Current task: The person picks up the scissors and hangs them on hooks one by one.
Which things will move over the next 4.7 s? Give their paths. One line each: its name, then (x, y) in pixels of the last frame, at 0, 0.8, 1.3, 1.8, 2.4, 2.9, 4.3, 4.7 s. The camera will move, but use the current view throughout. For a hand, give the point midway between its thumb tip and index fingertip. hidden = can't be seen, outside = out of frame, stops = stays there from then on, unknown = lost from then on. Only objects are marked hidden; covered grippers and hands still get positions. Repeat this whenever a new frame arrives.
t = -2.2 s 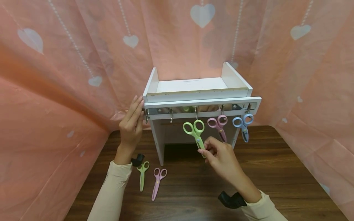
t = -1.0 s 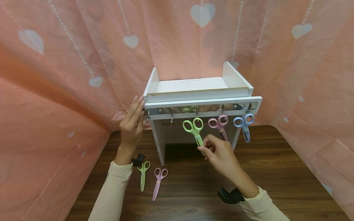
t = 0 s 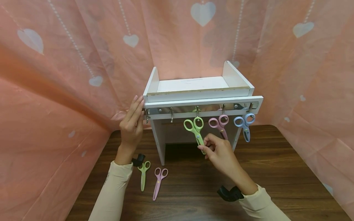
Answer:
right hand: (205, 147) (204, 144) (205, 147) (206, 149) (205, 148) (205, 148) (222, 142) (230, 131)

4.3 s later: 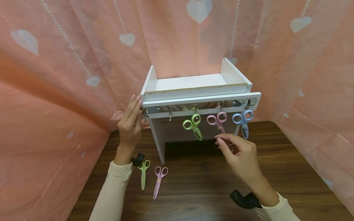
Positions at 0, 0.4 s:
right hand: (220, 140) (228, 129)

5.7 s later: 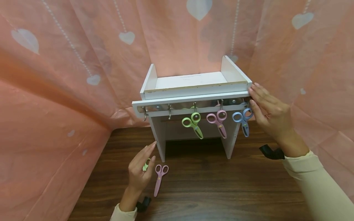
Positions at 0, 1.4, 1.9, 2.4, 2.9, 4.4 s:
left hand: (157, 152) (162, 177) (161, 187) (159, 187) stops

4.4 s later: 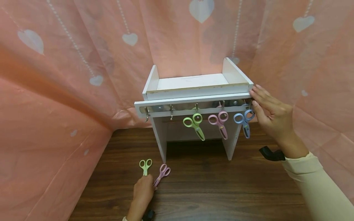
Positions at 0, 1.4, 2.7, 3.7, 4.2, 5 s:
pink scissors: (160, 176) (161, 170) (161, 161) (160, 153) (160, 151) (161, 146)
left hand: (158, 187) (162, 179) (165, 169) (164, 162) (166, 161) (168, 156)

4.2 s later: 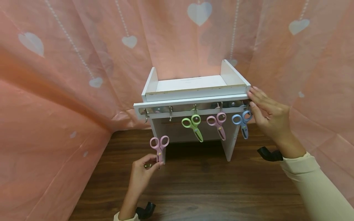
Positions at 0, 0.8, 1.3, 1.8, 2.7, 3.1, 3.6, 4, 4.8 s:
pink scissors: (159, 152) (160, 146) (161, 142) (163, 139) (161, 136) (164, 135) (165, 135) (166, 135) (168, 135)
left hand: (165, 162) (167, 157) (168, 152) (170, 149) (169, 146) (171, 145) (172, 145) (173, 145) (175, 145)

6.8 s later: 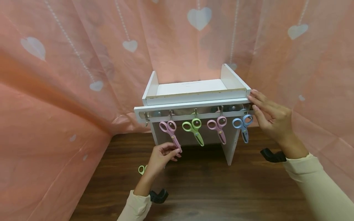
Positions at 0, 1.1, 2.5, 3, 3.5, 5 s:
left hand: (183, 149) (177, 153) (161, 175) (153, 179) (145, 183) (144, 186)

